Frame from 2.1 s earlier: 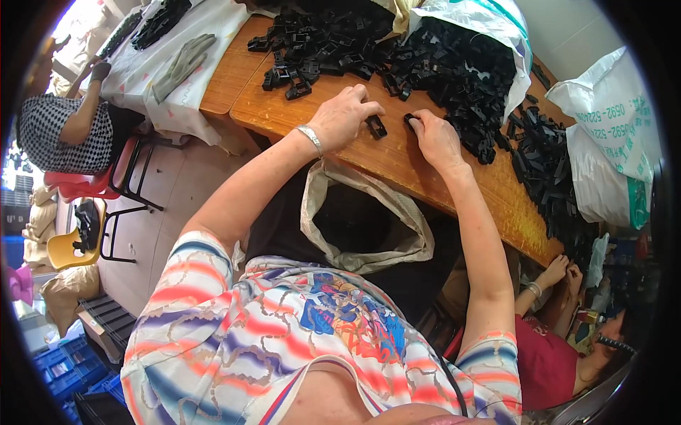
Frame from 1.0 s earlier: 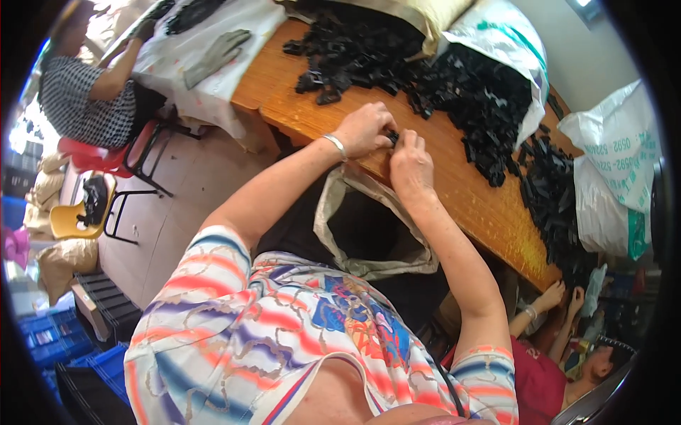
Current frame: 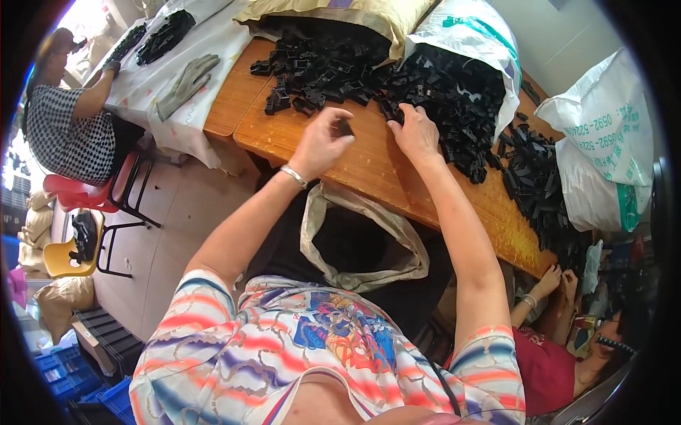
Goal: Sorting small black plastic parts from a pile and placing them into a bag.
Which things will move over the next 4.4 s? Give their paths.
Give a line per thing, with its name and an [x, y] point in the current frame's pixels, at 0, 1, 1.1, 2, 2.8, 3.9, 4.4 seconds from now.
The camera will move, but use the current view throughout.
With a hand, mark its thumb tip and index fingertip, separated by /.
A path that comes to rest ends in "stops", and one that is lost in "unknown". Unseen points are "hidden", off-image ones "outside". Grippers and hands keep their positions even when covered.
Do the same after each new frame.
black plastic buckle frame: [342, 127] [361, 149] [362, 148] [362, 150] hidden hidden hidden
black plastic buckle insert: [396, 115] [405, 144] [407, 144] [371, 151] hidden hidden hidden
black plastic buckle insert: hidden hidden hidden hidden hidden [399, 104] [380, 140]
left hand: [351, 137]/[350, 116] [354, 154]/[355, 136] [354, 153]/[355, 136] [352, 154]/[354, 140] [324, 129]/[318, 122] [346, 155]/[363, 123] [347, 151]/[349, 134]
right hand: [393, 121]/[401, 106] [402, 147]/[411, 138] [404, 149]/[409, 140] [372, 156]/[373, 146] [371, 197]/[371, 192] [397, 107]/[399, 103] [380, 137]/[384, 134]

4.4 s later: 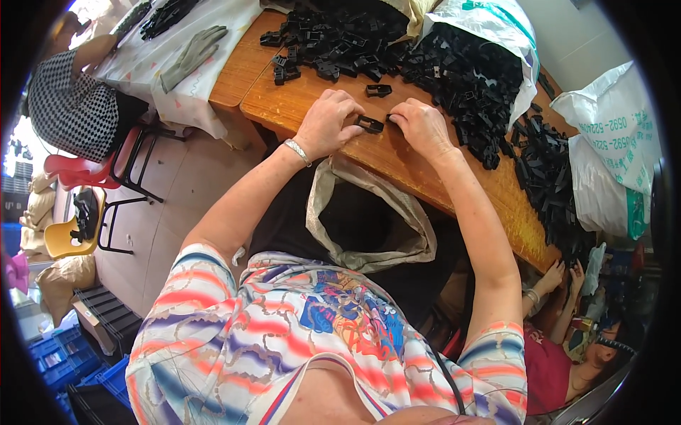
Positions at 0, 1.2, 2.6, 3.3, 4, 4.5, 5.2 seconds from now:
black plastic buckle frame: [369, 124] [365, 149] hidden hidden hidden hidden hidden
black plastic buckle insert: [392, 118] [368, 150] hidden hidden hidden hidden hidden
black plastic buckle frame: [378, 90] [378, 90] [374, 112] [371, 111] [366, 186] hidden hidden
black plastic buckle insert: hidden [419, 129] [387, 110] [381, 111] [369, 189] hidden hidden
black plastic buckle frame: hidden hidden hidden hidden [328, 74] [332, 78] [351, 104]
black plastic buckle insert: hidden [434, 116] [434, 116] [434, 116] [434, 116] [434, 116] [405, 127]
left hand: [358, 127]/[361, 110] [355, 136]/[360, 121] [365, 118]/[367, 106] [368, 119]/[367, 107] [314, 79]/[330, 69] [326, 83]/[333, 70] [345, 104]/[344, 93]
right hand: [392, 115]/[396, 112] [371, 156]/[369, 140] [386, 116]/[386, 101] [380, 118]/[378, 100] [373, 196]/[371, 179] [424, 140]/[422, 134] [408, 129]/[414, 122]

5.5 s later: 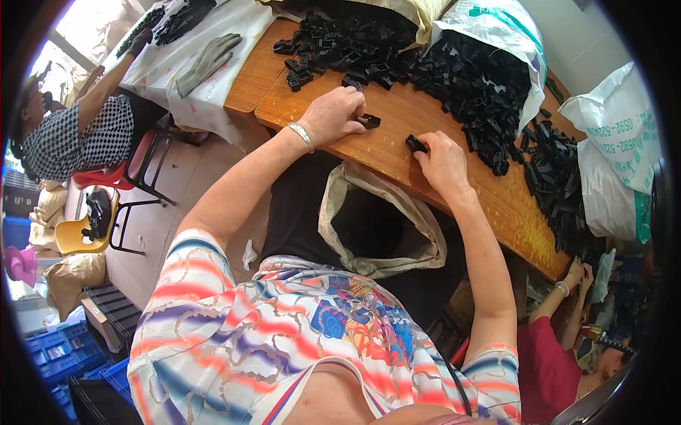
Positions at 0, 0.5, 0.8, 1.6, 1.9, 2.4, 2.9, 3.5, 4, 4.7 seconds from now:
black plastic buckle insert: [416, 145] [372, 120] [363, 119] hidden hidden hidden hidden hidden hidden hidden
black plastic buckle frame: hidden hidden hidden [374, 113] [392, 138] [396, 138] [397, 138] [392, 138] [392, 179] hidden
black plastic buckle insert: hidden hidden hidden hidden [467, 131] [445, 154] [439, 151] [401, 140] [396, 181] hidden
left hand: [359, 128]/[355, 112] [360, 127]/[357, 113] [357, 124]/[355, 111] [367, 108]/[366, 105] [390, 129]/[387, 126] [390, 138]/[387, 127] [386, 141]/[387, 126] [387, 145]/[386, 132] [377, 114]/[380, 104] [392, 123]/[387, 120]
right hand: [419, 153]/[420, 141] [373, 124]/[371, 114] [375, 128]/[370, 114] [470, 166]/[470, 161] [465, 136]/[471, 135] [454, 139]/[460, 135] [438, 157]/[442, 144] [403, 143]/[401, 131] [398, 189]/[399, 173] [479, 148]/[482, 139]

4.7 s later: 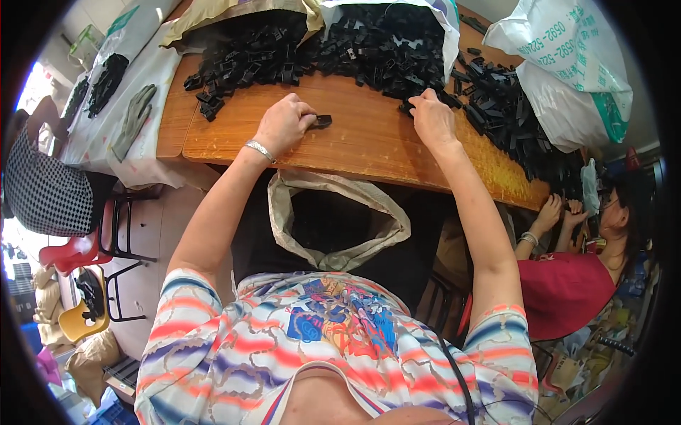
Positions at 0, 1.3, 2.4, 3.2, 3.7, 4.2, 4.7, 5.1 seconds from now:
black plastic buckle insert: [409, 106] [324, 123] hidden hidden hidden hidden hidden hidden
black plastic buckle frame: hidden hidden [297, 74] [330, 123] [321, 123] [329, 154] hidden hidden
black plastic buckle insert: hidden hidden [389, 112] [375, 125] [331, 120] [335, 156] hidden hidden
black plastic buckle frame: hidden hidden hidden hidden hidden hidden [305, 93] [323, 121]
black plastic buckle insert: hidden hidden hidden hidden [420, 125] [420, 125] [420, 125] [404, 123]
left hand: [313, 116]/[309, 115] [315, 128]/[315, 118] [294, 80]/[292, 67] [319, 130]/[321, 124] [317, 131]/[313, 116] [290, 105]/[305, 96] [297, 87]/[301, 86] [319, 115]/[318, 110]
right hand: [410, 108]/[411, 98] [331, 128]/[323, 114] [389, 119]/[387, 109] [375, 132]/[374, 118] [330, 125]/[326, 112] [338, 163]/[334, 148] [422, 141]/[420, 132] [396, 124]/[398, 122]

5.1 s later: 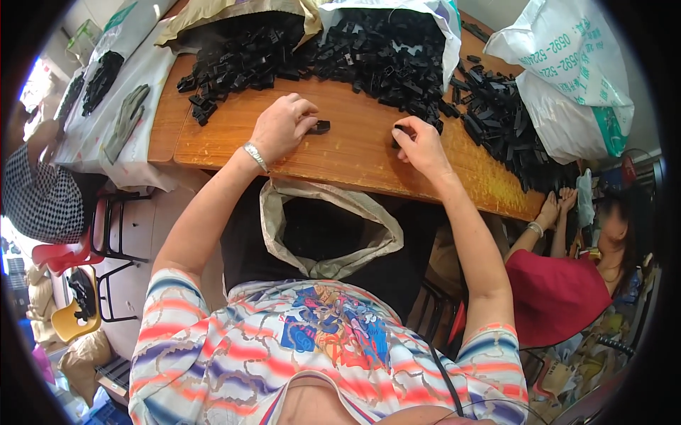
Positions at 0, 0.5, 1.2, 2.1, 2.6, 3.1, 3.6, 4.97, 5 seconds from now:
black plastic buckle insert: [401, 131] [386, 134] [326, 126] hidden hidden hidden hidden hidden hidden
black plastic buckle frame: hidden hidden hidden hidden [306, 121] [298, 118] [320, 142] [312, 140] [310, 140]
black plastic buckle insert: hidden hidden hidden hidden hidden [375, 83] [347, 120] [318, 141] [316, 140]
left hand: [314, 120]/[313, 115] [308, 132]/[306, 116] [315, 135]/[311, 122] [227, 110]/[217, 87] [291, 125]/[295, 105] [280, 114]/[277, 100] [311, 141]/[315, 134] [310, 146]/[310, 129] [310, 145]/[310, 128]
right hand: [393, 132]/[395, 129] [390, 141]/[391, 124] [331, 132]/[327, 121] [321, 247]/[313, 231] [373, 125]/[371, 120] [371, 87]/[379, 76] [349, 129]/[352, 117] [328, 147]/[318, 132] [328, 148]/[318, 130]

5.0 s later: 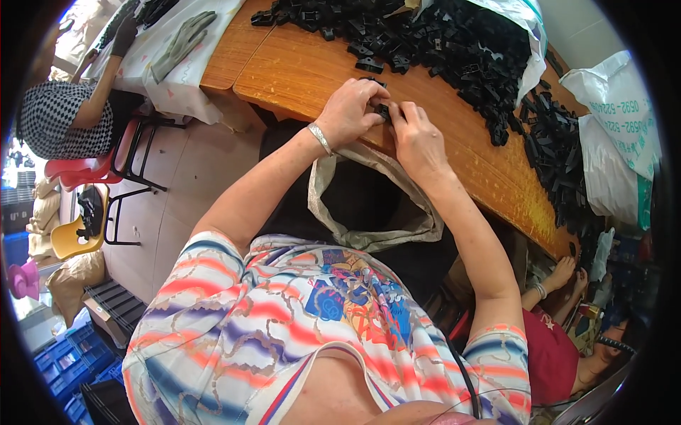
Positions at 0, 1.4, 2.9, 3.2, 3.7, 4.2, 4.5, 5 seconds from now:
black plastic buckle frame: [373, 82] [393, 116] [386, 145] hidden hidden hidden hidden hidden
black plastic buckle insert: hidden [424, 91] [391, 147] hidden hidden hidden hidden hidden
black plastic buckle frame: [369, 65] [369, 65] [369, 65] [370, 65] [390, 94] [385, 93] [381, 94] [363, 192]
black plastic buckle insert: hidden hidden hidden hidden [450, 88] [398, 93] [387, 97] [366, 191]
left hand: [378, 115]/[383, 98] [383, 120]/[387, 104] [367, 105]/[385, 93] [361, 66]/[368, 60] [387, 102]/[382, 88] [380, 99]/[380, 89] [377, 99]/[378, 90] [357, 59]/[358, 47]
right hand: [397, 124]/[392, 104] [424, 87]/[422, 80] [395, 155]/[394, 137] [386, 186]/[386, 177] [456, 90]/[453, 79] [400, 98]/[398, 86] [395, 108]/[390, 87] [376, 194]/[376, 177]

